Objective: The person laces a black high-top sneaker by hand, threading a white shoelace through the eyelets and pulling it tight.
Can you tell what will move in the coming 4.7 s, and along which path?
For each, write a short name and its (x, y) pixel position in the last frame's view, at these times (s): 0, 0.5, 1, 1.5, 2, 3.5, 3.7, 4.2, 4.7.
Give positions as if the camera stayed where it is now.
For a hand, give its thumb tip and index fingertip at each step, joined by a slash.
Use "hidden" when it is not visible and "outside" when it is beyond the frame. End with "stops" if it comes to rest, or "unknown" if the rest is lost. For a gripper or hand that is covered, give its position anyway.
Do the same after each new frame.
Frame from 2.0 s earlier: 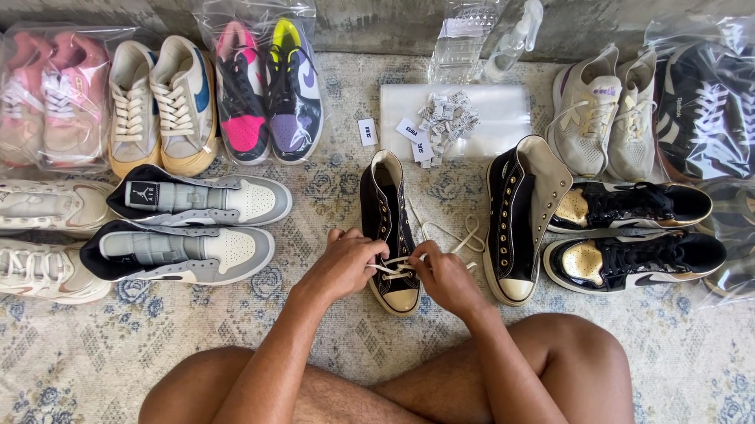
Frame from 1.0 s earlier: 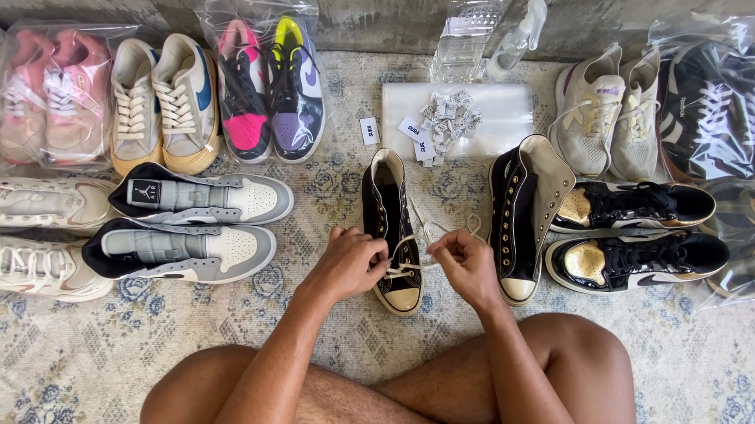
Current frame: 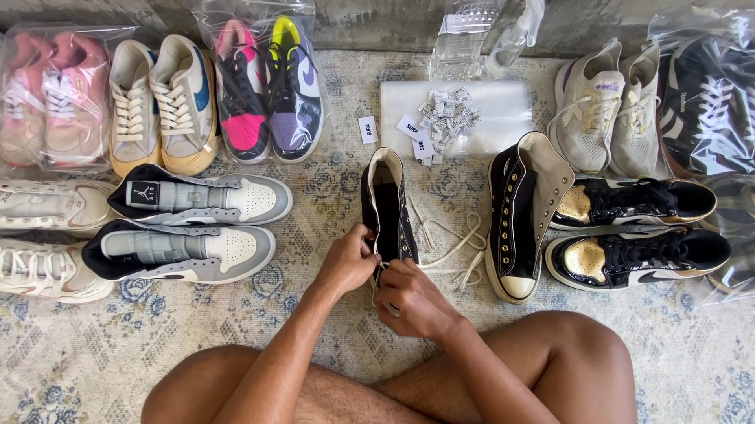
white shoelace: (438, 250) (439, 248) (439, 248) (438, 246) (437, 246) (436, 245) (437, 246) (387, 271) (381, 268)
left hand: (376, 262)/(370, 242) (370, 265)/(369, 265) (374, 266)/(369, 260) (371, 265)/(369, 258) (362, 275)/(363, 265) (338, 246)/(338, 242) (379, 290)/(374, 280) (343, 276)/(341, 278) (312, 271)/(313, 272)
right hand: (376, 303)/(381, 305) (387, 274)/(389, 274) (392, 263)/(395, 263) (390, 266)/(393, 267) stops

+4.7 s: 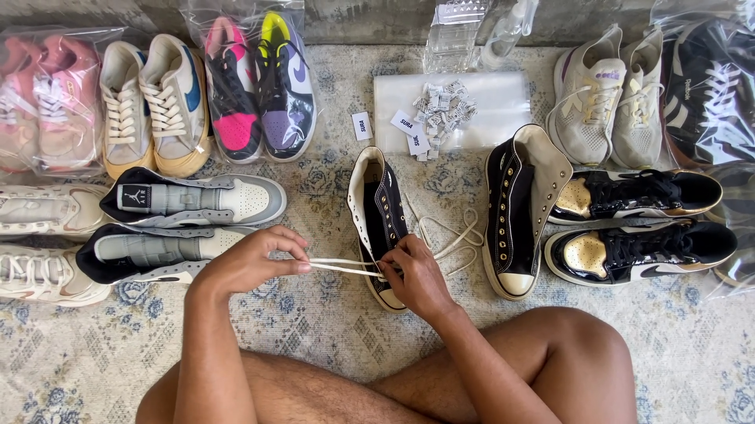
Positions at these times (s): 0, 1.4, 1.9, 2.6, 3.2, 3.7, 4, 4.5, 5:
white shoelace: (372, 266) (390, 260) (390, 259) (387, 263) (382, 265) (394, 257) (401, 251) (405, 254) (409, 256)
left hand: (300, 270)/(302, 271) (324, 283)/(319, 281) (320, 273)/(313, 283) (344, 275)/(341, 271) (345, 276)/(340, 271) (355, 277)/(353, 273) (359, 269)/(353, 267) (368, 271)/(374, 248) (378, 272)/(391, 257)
right hand: (383, 264)/(387, 268) (422, 248)/(423, 252) (424, 242)/(424, 244) (395, 265)/(388, 255) (388, 262)/(391, 262) (409, 253)/(411, 259) (422, 241)/(418, 248) (435, 224)/(433, 228) (438, 226)/(438, 229)

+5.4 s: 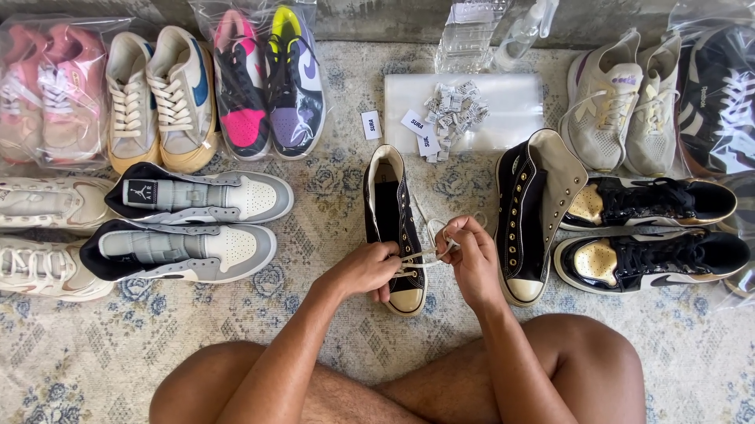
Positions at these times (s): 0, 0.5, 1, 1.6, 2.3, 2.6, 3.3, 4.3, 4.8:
white shoelace: (419, 257) (443, 254) (380, 281) (396, 273) stops
left hand: (398, 264)/(396, 257) (405, 262)/(405, 243) (294, 275)/(289, 261) (383, 274)/(378, 274) (390, 277)/(392, 278) (392, 283)/(395, 282) (383, 277)/(385, 279) (395, 279)/(386, 284) (390, 284)/(385, 287)
right hand: (452, 228)/(451, 232) (382, 296)/(387, 308) (400, 294)/(398, 290) (405, 276)/(412, 274) (407, 261)/(404, 267) (400, 264)/(396, 274) (412, 252)/(406, 272) (407, 280)/(404, 281) (402, 283)/(404, 283)

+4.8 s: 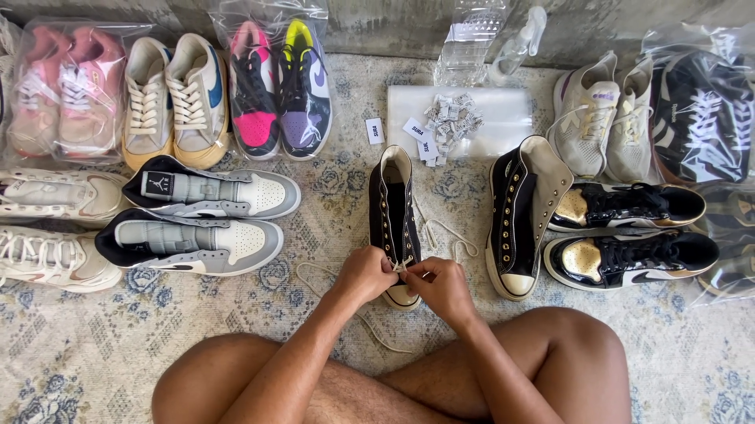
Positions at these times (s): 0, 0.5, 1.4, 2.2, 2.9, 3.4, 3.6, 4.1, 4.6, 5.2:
black high-top sneaker: (395, 224) (401, 252) (428, 282) (412, 280) (414, 254) (421, 260) (425, 258) (430, 260) (425, 262) (413, 264)
white shoelace: (401, 267) (402, 269) (410, 272) (408, 278) (411, 275) (413, 277) (414, 278) (425, 275) (436, 291) (442, 312)
left hand: (391, 281)/(386, 284) (396, 290)/(396, 289) (412, 321)/(407, 323) (385, 287)/(388, 277) (408, 284)/(394, 275) (409, 271)/(401, 279) (409, 272)/(402, 278) (405, 270)/(406, 276) (405, 268)/(403, 275) (406, 269)/(401, 270)
right hand: (405, 277)/(407, 277) (406, 292)/(405, 285) (414, 297)/(410, 324) (420, 309)/(414, 312) (420, 305)/(408, 305) (421, 303)/(410, 304) (423, 303)/(412, 303) (450, 283)/(455, 301) (469, 291)/(484, 317) (474, 293)/(485, 333)

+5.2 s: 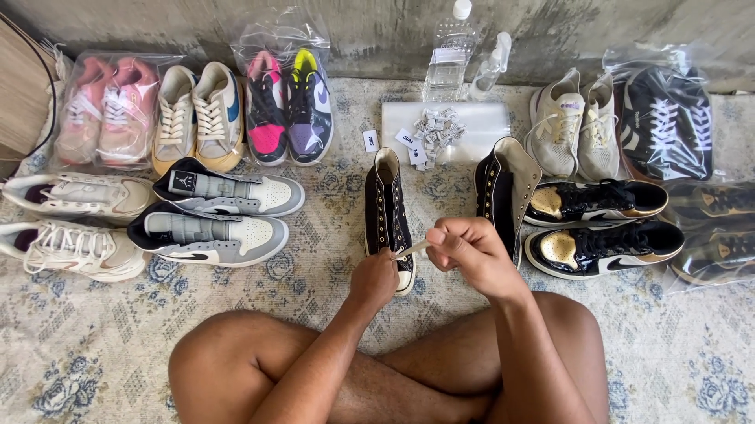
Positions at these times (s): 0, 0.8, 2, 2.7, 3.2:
black high-top sneaker: (388, 219) (359, 222) (384, 221) stops
white shoelace: (409, 249) (387, 231) (403, 238) (409, 220) (405, 221)
left hand: (392, 257)/(388, 260) (365, 265)/(359, 278) (372, 287)/(382, 274) (392, 269)/(388, 244) (401, 236)/(399, 240)
right hand: (434, 231)/(444, 265) (411, 171)/(417, 211) (443, 168)/(441, 207) (464, 145)/(458, 196) (450, 164)/(452, 206)

